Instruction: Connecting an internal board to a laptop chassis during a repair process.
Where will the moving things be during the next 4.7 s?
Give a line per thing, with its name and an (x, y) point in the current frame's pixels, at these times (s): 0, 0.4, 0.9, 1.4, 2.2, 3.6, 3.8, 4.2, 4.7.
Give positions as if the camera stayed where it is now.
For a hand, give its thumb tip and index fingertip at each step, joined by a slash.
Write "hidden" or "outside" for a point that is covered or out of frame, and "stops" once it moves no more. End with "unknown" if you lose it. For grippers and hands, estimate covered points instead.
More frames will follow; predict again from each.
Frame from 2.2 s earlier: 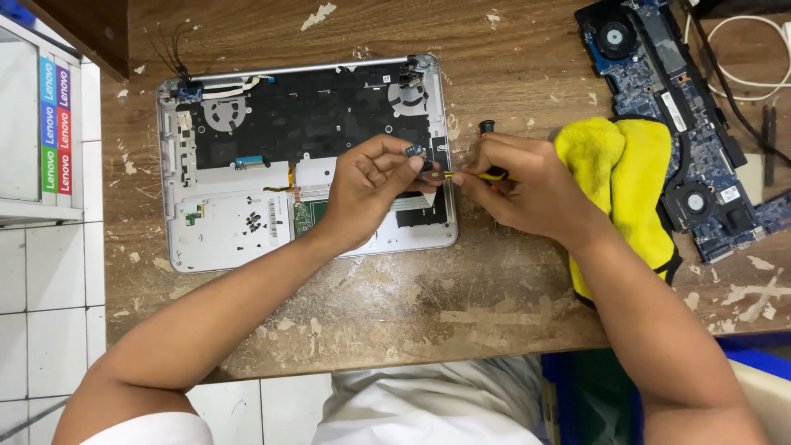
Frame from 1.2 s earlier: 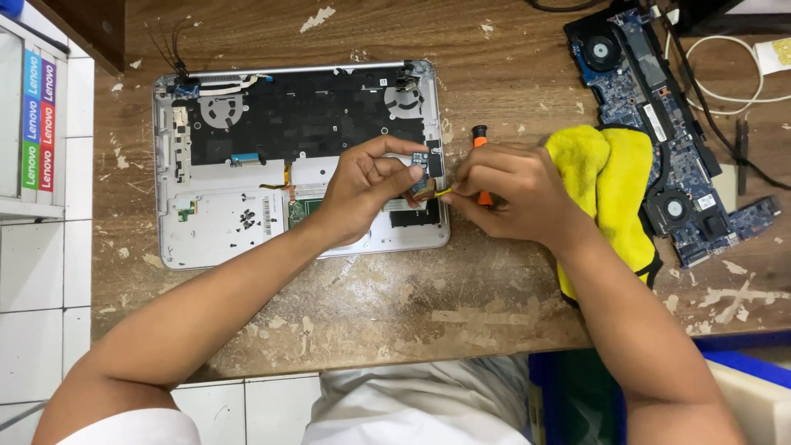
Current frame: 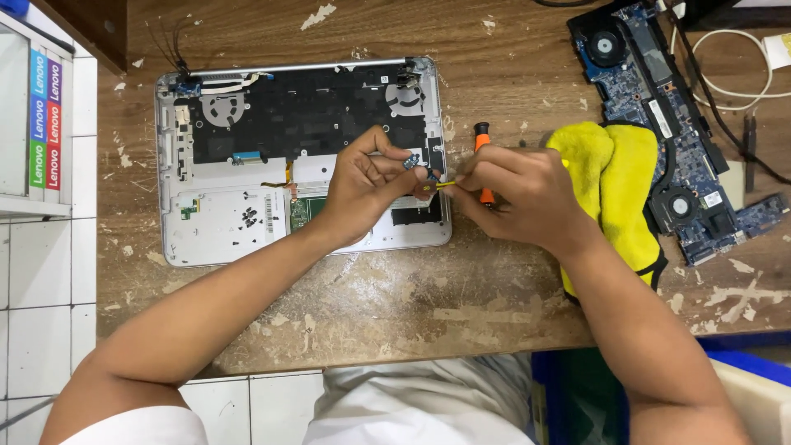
small yellow-handled brush: (456, 183) (455, 191) (455, 197) (462, 183) (459, 192) (463, 181) (465, 190) (461, 178) (474, 174)
left hand: (422, 173)/(411, 160) (427, 181)/(418, 166) (431, 187)/(432, 170) (426, 179)/(426, 165) (424, 176)/(422, 163) (426, 176)/(423, 161) (427, 179)/(423, 163) (420, 169)/(416, 157) (418, 162)/(410, 150)
right hand: (451, 184)/(467, 194) (450, 192)/(472, 197) (449, 200)/(473, 203) (456, 187)/(481, 191) (453, 200)/(475, 200) (457, 186)/(477, 190) (458, 191)/(479, 196) (455, 182)/(476, 186) (464, 175)/(482, 186)

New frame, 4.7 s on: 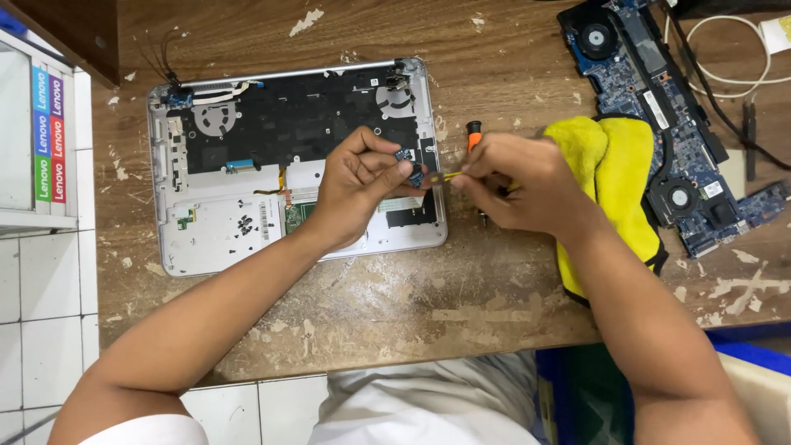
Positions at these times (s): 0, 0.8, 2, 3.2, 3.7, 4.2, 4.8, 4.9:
small blue circuit board: (410, 167) (412, 166) (423, 182) (418, 186) (415, 173) (420, 186) (418, 165) (418, 164)
small yellow-handled brush: (465, 174) (468, 179) (459, 175) (455, 176) (462, 171) (448, 185) (474, 163) (472, 164)
left hand: (409, 164)/(401, 153) (410, 170)/(396, 160) (427, 196)/(428, 161) (423, 190)/(437, 160) (414, 185)/(415, 140) (418, 194)/(416, 141) (413, 179)/(416, 148) (414, 176)/(419, 147)
right hand: (455, 176)/(473, 186) (456, 175)/(477, 183) (453, 175)/(458, 176) (441, 174)/(453, 179) (451, 170)/(462, 171) (434, 185)/(445, 187) (458, 159)/(468, 164) (457, 161)/(467, 165)

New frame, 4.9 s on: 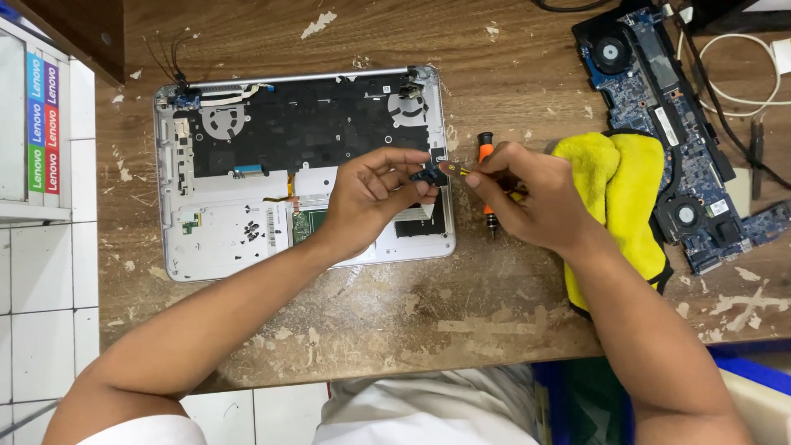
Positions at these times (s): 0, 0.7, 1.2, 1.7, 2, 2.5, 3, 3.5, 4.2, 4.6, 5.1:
small yellow-handled brush: (484, 178) (485, 178) (469, 191) (480, 185) (469, 192) (472, 198) (482, 187) (469, 196) (486, 174) (496, 159) (487, 178)
left hand: (426, 188)/(431, 159) (425, 188)/(429, 176) (431, 196)/(434, 185) (429, 190)/(435, 180) (432, 196)/(438, 188) (430, 196)/(438, 186) (427, 189)/(433, 179) (434, 205)/(437, 197) (434, 205)/(437, 195) (433, 202)/(437, 192) (430, 197)/(435, 187)
right hand: (469, 174)/(479, 179) (470, 172)/(479, 176) (454, 186)/(465, 188) (469, 179)/(480, 187) (452, 191)/(468, 194) (455, 197)/(469, 200) (471, 184)/(485, 188) (452, 190)/(469, 194) (468, 171)/(485, 183) (483, 158)/(502, 169) (471, 170)/(492, 183)

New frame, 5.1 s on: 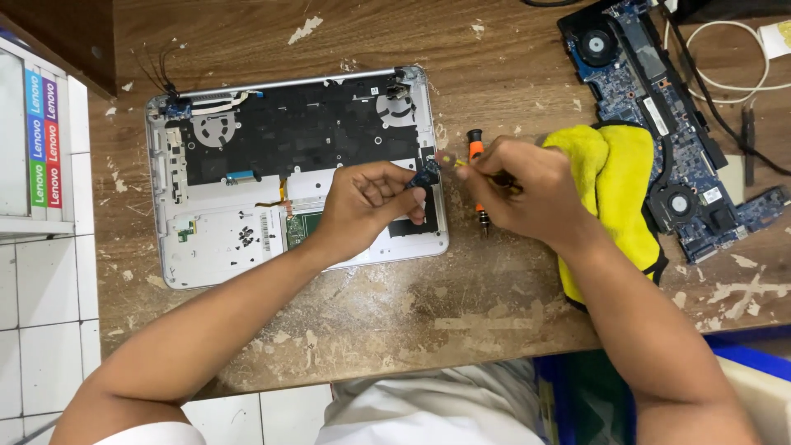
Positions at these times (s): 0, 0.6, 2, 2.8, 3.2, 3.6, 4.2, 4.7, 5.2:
small yellow-handled brush: (477, 174) (467, 180) (469, 183) (452, 181) (477, 170) (454, 179) (452, 181) (454, 175) (457, 169)
left hand: (421, 195)/(426, 186) (419, 194)/(429, 179) (415, 195)/(424, 166) (415, 191)/(426, 172) (417, 196)/(428, 172) (415, 186)/(424, 165) (415, 179)/(420, 162) stops
right hand: (461, 168)/(482, 180) (451, 178)/(472, 185) (458, 181)/(473, 185) (442, 178)/(454, 182) (466, 164)/(479, 177) (439, 178)/(452, 182) (440, 183)/(451, 182) (447, 174)/(455, 179) (448, 173)/(460, 179)

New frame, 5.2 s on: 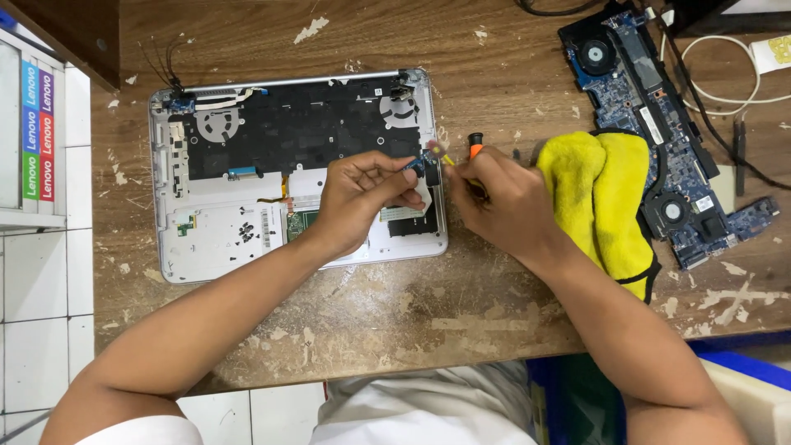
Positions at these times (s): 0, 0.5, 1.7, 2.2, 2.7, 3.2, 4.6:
small blue circuit board: (423, 162) (425, 170) (421, 182) (429, 188) (422, 179) (424, 188) (425, 192)
small yellow-handled brush: (460, 172) (481, 169) (459, 193) (463, 183) (467, 190) (456, 194) (459, 190)
left hand: (414, 177)/(419, 166) (415, 184)/(423, 158) (420, 199)/(429, 170) (425, 210)/(432, 179) (420, 199)/(427, 170) (423, 204)/(432, 175) (424, 207)/(434, 178)
right hand: (451, 175)/(462, 181) (470, 163)/(485, 172) (449, 192)/(460, 196) (450, 182)/(455, 190) (458, 189)/(470, 190) (447, 196)/(453, 193) (447, 188)/(455, 190)

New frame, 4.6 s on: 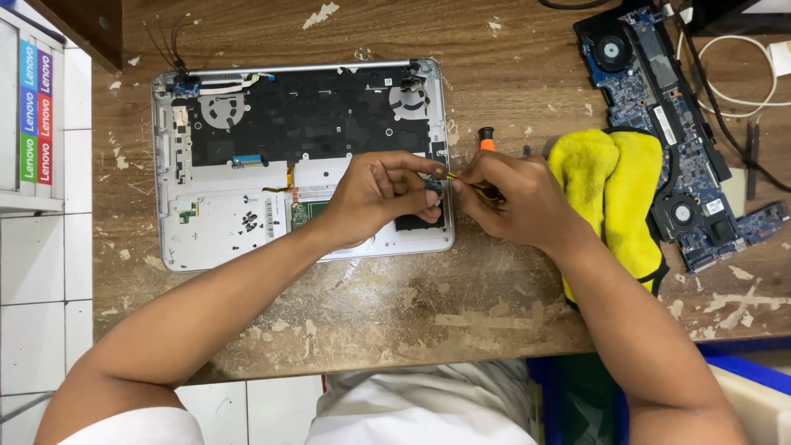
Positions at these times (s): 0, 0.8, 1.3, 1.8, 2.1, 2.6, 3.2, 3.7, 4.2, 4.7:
small blue circuit board: (434, 185) (438, 191) (434, 182) (436, 171) (437, 170) (440, 184) (438, 178) (437, 177) (434, 189) (437, 194)
small yellow-handled brush: (468, 184) (465, 190) (469, 186) (492, 173) (492, 169) (479, 181) (492, 173) (486, 185) (468, 189) (464, 194)
left hand: (432, 201)/(443, 172) (442, 215)/(448, 188) (437, 200)/(447, 172) (430, 192)/(438, 159) (431, 191)/(436, 163) (434, 205)/(442, 183) (432, 196)/(445, 163) (434, 201)/(441, 165) (436, 205)/(439, 176) (439, 212)/(446, 178)
right hand: (455, 182)/(464, 184) (450, 190)/(459, 191) (459, 185)/(466, 183) (479, 168)/(489, 178) (477, 165)/(491, 174) (465, 179)/(475, 182) (480, 169)/(490, 177) (471, 184)/(486, 186) (455, 191)/(466, 193) (455, 194)/(463, 195)

